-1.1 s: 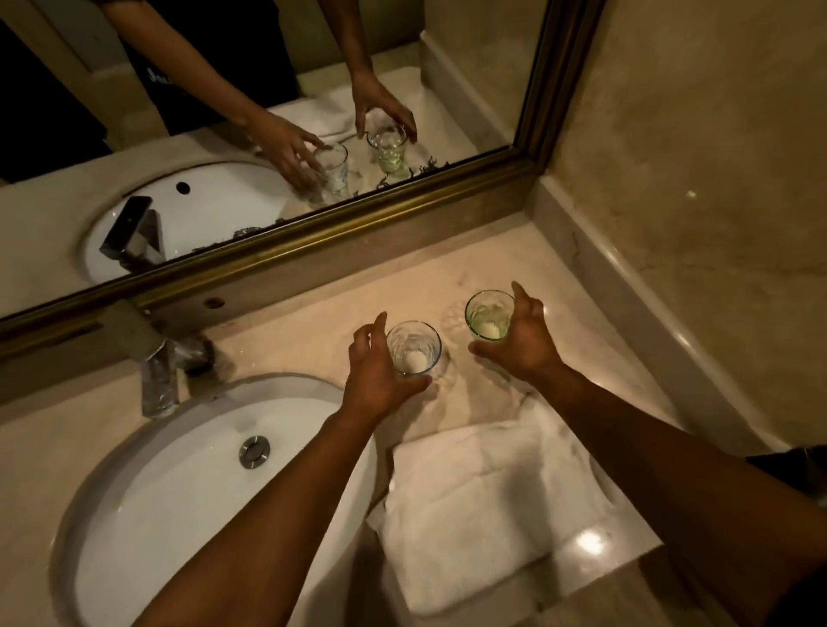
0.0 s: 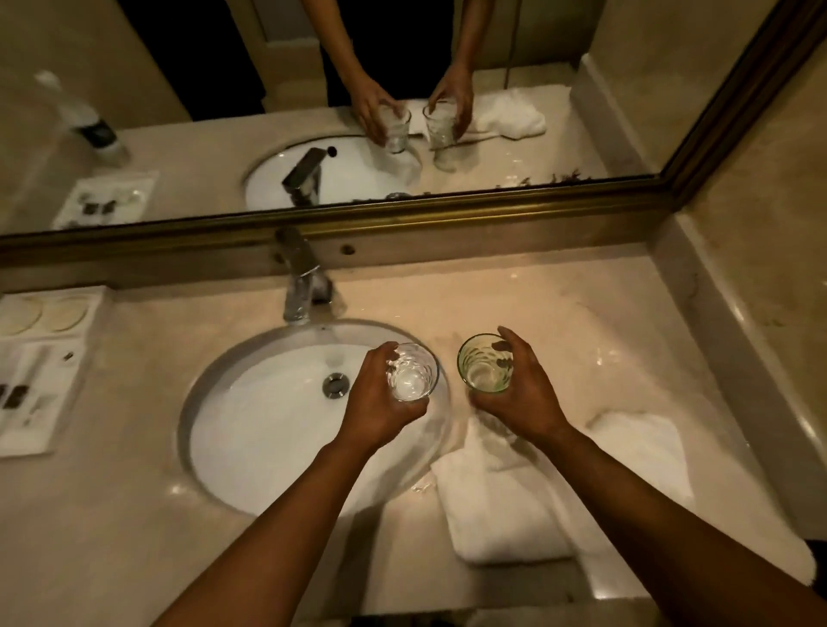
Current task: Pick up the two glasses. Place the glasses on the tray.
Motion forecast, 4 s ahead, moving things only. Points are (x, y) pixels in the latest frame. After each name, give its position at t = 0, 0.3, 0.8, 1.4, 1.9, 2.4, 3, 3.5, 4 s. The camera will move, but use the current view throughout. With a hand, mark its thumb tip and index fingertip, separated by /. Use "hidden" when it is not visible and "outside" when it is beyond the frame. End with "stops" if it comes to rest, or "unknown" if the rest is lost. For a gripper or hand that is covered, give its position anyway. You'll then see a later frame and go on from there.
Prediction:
clear drinking glass: (411, 372) (285, 417) (89, 469) outside outside outside outside stops
green-tinted drinking glass: (486, 363) (369, 406) (202, 437) (90, 400) (19, 346) (22, 299) (38, 299) stops
left hand: (423, 407)/(396, 350) (308, 447)/(269, 391) (118, 492)/(67, 445) outside outside outside (9, 311)/outside (10, 306)/outside outside
right hand: (467, 401)/(495, 333) (358, 449)/(378, 370) (185, 483)/(205, 399) (66, 440)/(91, 359) outside/(28, 320) (7, 329)/(25, 273) (21, 326)/(45, 279) (16, 326)/(41, 278) (50, 322)/(71, 292)

